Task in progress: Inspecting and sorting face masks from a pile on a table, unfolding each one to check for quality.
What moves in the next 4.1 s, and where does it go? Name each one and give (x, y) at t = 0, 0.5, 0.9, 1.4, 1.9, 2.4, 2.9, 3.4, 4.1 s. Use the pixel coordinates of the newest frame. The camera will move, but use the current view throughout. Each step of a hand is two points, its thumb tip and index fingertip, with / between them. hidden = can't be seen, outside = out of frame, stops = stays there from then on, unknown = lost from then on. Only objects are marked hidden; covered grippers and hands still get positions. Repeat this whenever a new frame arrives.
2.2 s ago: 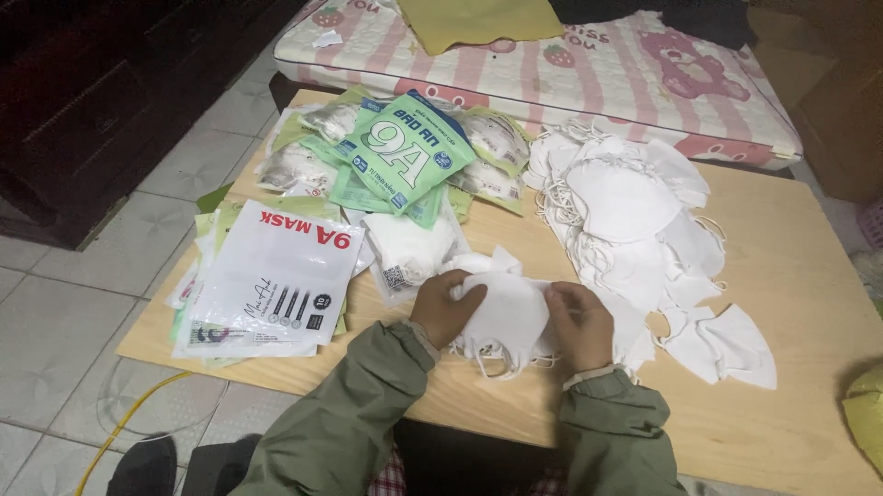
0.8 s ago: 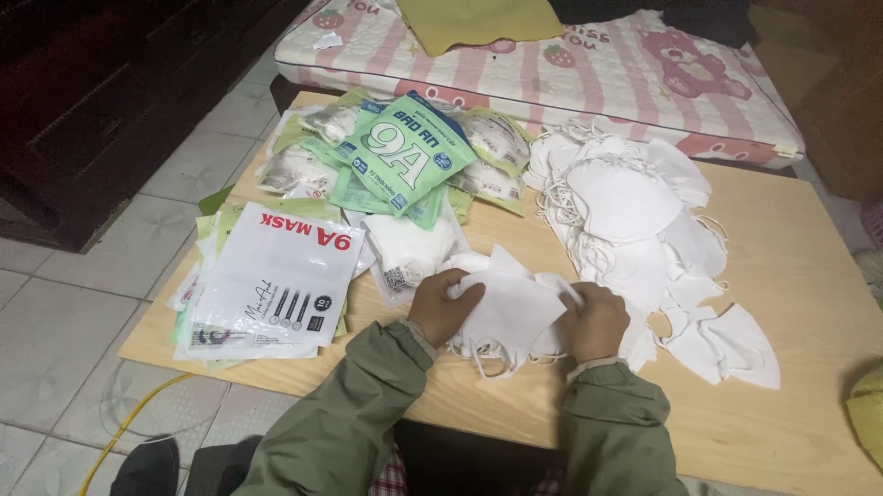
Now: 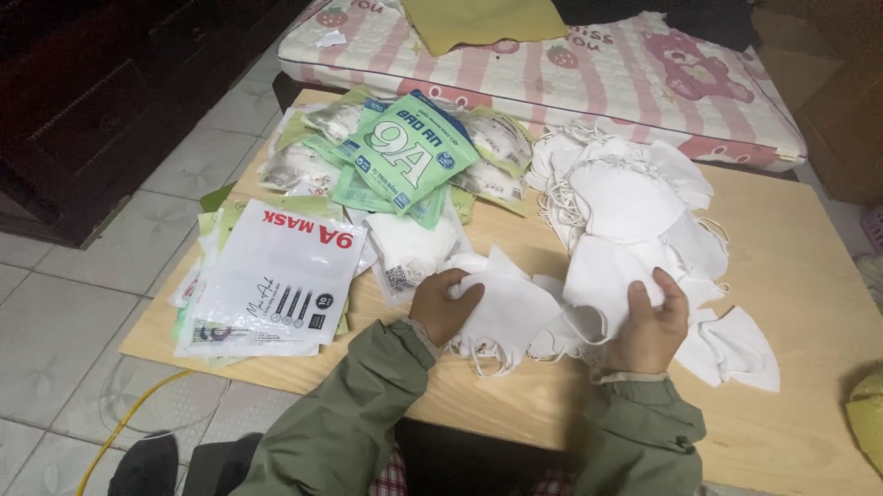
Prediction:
single white face mask: (606, 282) (533, 302) (509, 307) hidden hidden hidden hidden hidden hidden
left hand: (477, 278)/(478, 282) (485, 281)/(483, 288) (484, 281)/(482, 289) (472, 281)/(466, 283) (464, 266)/(463, 273) (470, 253)/(465, 265) (466, 253)/(476, 263) stops
right hand: (642, 288)/(663, 276) (567, 296)/(576, 278) (546, 301)/(550, 280) (524, 309)/(578, 257) (515, 329)/(525, 306) (506, 324)/(522, 300) (501, 337)/(521, 284) (492, 335)/(521, 275) (489, 333)/(517, 268)

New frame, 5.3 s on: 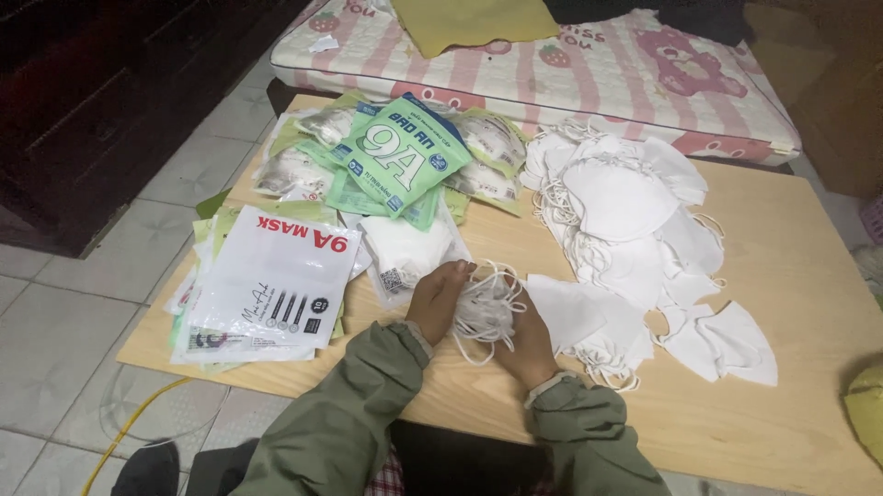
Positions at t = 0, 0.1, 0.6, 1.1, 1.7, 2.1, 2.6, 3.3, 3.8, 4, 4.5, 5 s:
left hand: (462, 257)/(475, 265) (465, 260)/(478, 266) (457, 260)/(471, 267) (459, 262)/(475, 267) (510, 327)/(484, 272) (489, 290)/(470, 283) (467, 263)/(463, 273) stops
right hand: (479, 331)/(507, 274) (481, 332)/(506, 277) (482, 333)/(509, 274) (480, 330)/(497, 285) (490, 326)/(504, 291) (503, 307)/(515, 278) (530, 297)/(529, 274) (534, 298)/(518, 293) (520, 305)/(521, 281) (516, 308)/(520, 285) (508, 313)/(509, 295) (514, 312)/(510, 300)

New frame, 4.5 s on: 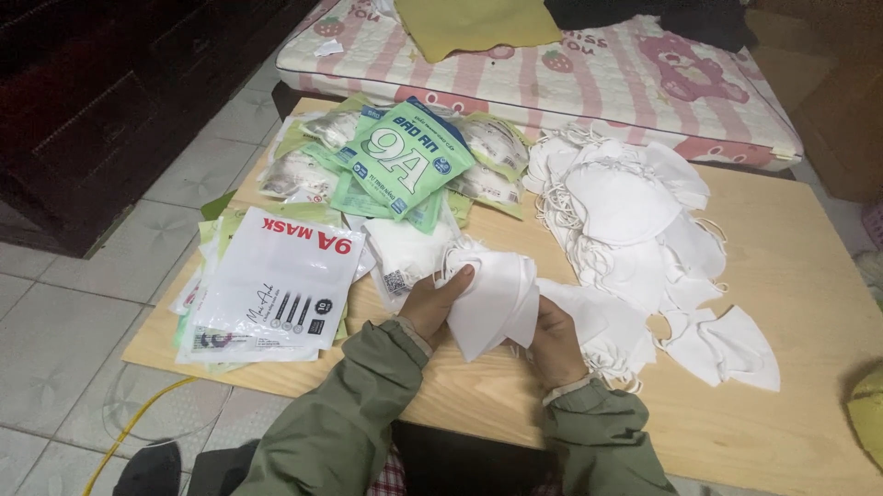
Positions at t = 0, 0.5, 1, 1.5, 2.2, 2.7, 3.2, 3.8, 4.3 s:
stack of white face masks: (493, 298) (493, 297) (491, 298) (489, 300) (467, 296) (485, 303) (491, 305) (493, 309) (496, 310)
left hand: (469, 267)/(465, 276) (469, 265)/(462, 275) (470, 264)/(467, 276) (470, 266)/(464, 277) (448, 264)/(445, 271) (468, 269)/(467, 274) (468, 271)/(467, 279) (474, 276)/(469, 283) (479, 279)/(474, 282)
right hand: (510, 316)/(511, 298) (515, 314)/(511, 303) (528, 306)/(517, 299) (517, 312)/(531, 283) (518, 301)/(529, 275) (525, 308)/(519, 293) (521, 310)/(542, 275) (534, 307)/(550, 277) (539, 309)/(543, 287)

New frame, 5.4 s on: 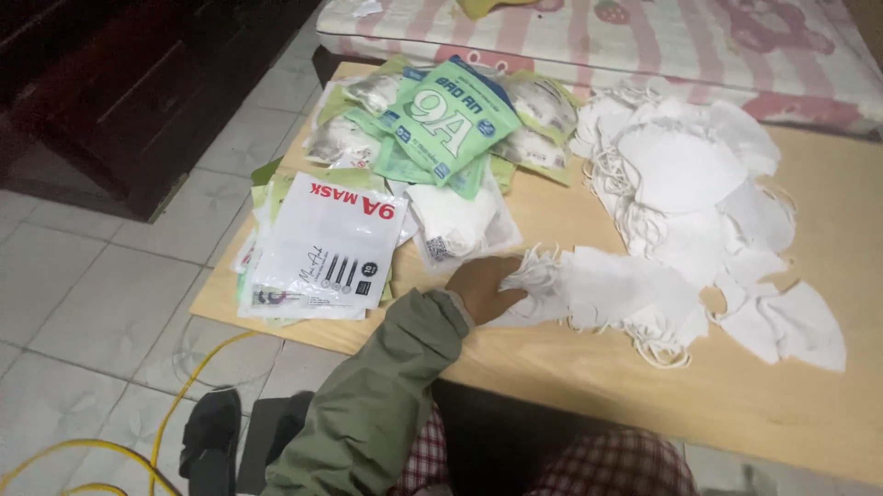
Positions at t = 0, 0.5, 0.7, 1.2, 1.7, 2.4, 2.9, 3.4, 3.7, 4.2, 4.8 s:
stack of white face masks: (534, 287) (531, 286) (534, 284) (540, 271) (547, 334) (525, 354) (549, 386) (549, 386) (544, 391) (586, 405) (555, 404)
white pouch with red 9A MASK lettering: (331, 241) (331, 241) (331, 241) (331, 241) (331, 241) (326, 242) (439, 254) (352, 235) (379, 229) (555, 262) (532, 270)
pale yellow-green mask pouch: hidden hidden hidden hidden hidden hidden (435, 209) (392, 229) (416, 266) stops
left hand: (524, 288)/(516, 258) (521, 286)/(514, 257) (519, 282)/(512, 252) (520, 266)/(518, 249) (441, 277)/(415, 236) (370, 254)/(364, 248) (428, 310)/(429, 289) (345, 262)/(350, 248) (370, 270)/(373, 259) (501, 310)/(512, 312) (565, 360)/(547, 296)

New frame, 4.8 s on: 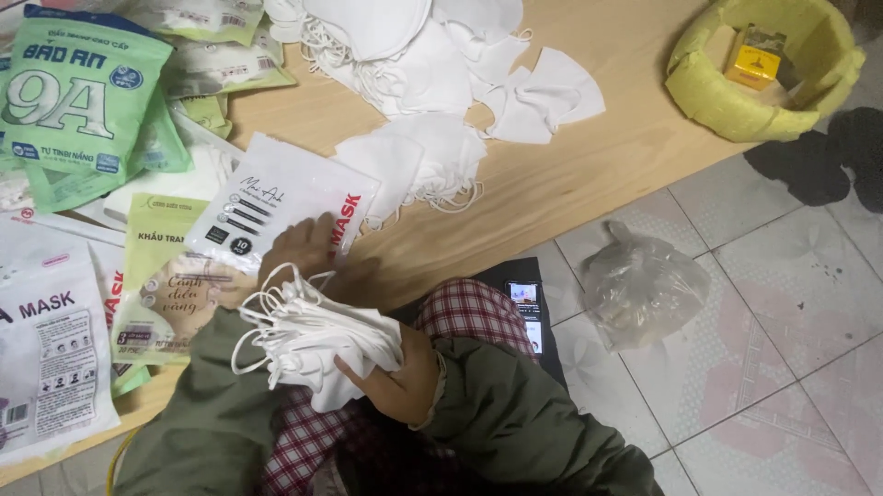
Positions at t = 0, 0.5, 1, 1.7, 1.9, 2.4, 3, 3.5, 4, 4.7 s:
stack of white face masks: (323, 347) (324, 346) (358, 334) (452, 255) (451, 256) (447, 258) (433, 265) (343, 331) (380, 298) (388, 297)
white pouch with red 9A MASK lettering: (283, 207) (281, 209) (276, 169) (269, 230) (278, 225) (309, 221) (263, 159) (322, 226) (261, 202) (263, 205)
left hand: (372, 269)/(327, 218) (332, 252)/(323, 241) (226, 224)/(228, 210) (322, 242)/(302, 220) (362, 237)/(322, 195) (311, 177)/(312, 154) (222, 158)/(206, 119) (342, 257)/(345, 246) (329, 241)/(325, 229) (342, 256)/(336, 238)
right hand: (346, 365)/(350, 329) (349, 365)/(344, 339) (370, 357)/(378, 334) (456, 278)/(460, 225) (454, 277)/(458, 224) (451, 282)/(461, 232) (439, 285)/(448, 241) (358, 335)/(333, 298) (388, 285)/(374, 263) (378, 266)/(361, 243)

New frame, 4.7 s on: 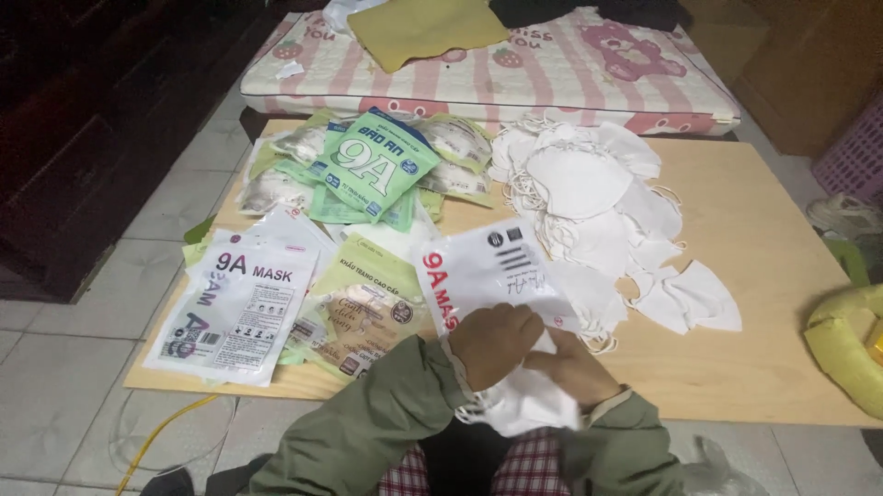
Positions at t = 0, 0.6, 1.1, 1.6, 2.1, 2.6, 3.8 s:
stack of white face masks: (524, 393) (538, 370) (536, 359) hidden hidden hidden hidden
white pouch with red 9A MASK lettering: (493, 282) (476, 278) (469, 274) (485, 309) (509, 322) (455, 178) (468, 214)
pale yellow-green mask pouch: (360, 304) (360, 304) (360, 304) (360, 304) (360, 304) (360, 304) (402, 321)
left hand: (524, 342)/(530, 327) (525, 340)/(530, 329) (529, 330)/(531, 321) (546, 392)/(553, 378) (484, 311)/(483, 296) (441, 209)/(465, 183) (354, 292)/(332, 262)
right hand: (531, 364)/(518, 340) (548, 348)/(543, 311) (535, 362)/(528, 332) (539, 322)/(544, 306) (543, 294)/(539, 283) (553, 290)/(549, 280) (522, 317)/(518, 304)

